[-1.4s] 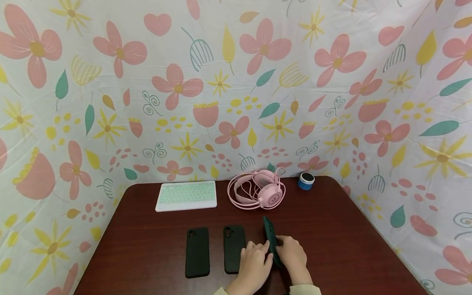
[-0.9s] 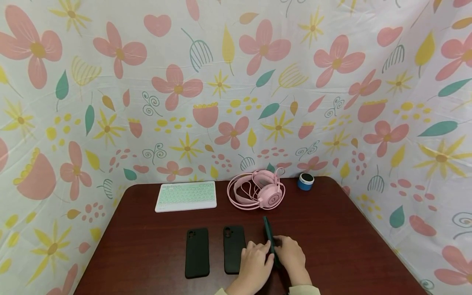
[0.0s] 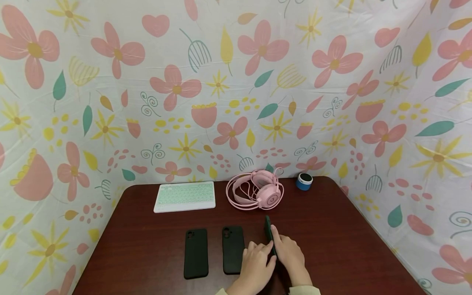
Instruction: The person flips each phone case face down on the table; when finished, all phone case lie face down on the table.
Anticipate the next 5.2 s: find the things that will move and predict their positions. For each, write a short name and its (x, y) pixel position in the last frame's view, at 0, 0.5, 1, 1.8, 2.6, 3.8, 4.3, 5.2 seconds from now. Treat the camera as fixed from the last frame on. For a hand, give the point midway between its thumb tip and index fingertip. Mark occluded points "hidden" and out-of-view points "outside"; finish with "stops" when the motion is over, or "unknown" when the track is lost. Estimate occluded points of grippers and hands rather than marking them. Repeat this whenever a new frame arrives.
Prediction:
left hand: (284, 249) (283, 250) (280, 252) (281, 258) (282, 259) (278, 254) (277, 250) (276, 256)
right hand: (282, 233) (283, 231) (287, 228) (289, 231) (290, 233) (290, 230) (288, 234) (285, 243)

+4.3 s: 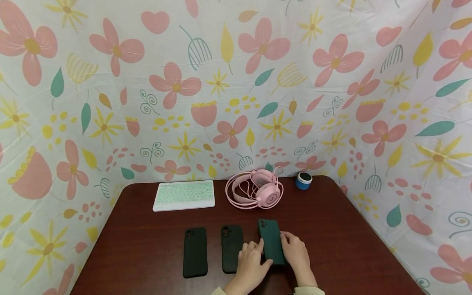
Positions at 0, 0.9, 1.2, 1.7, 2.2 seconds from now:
right hand: (288, 233) (285, 242) stops

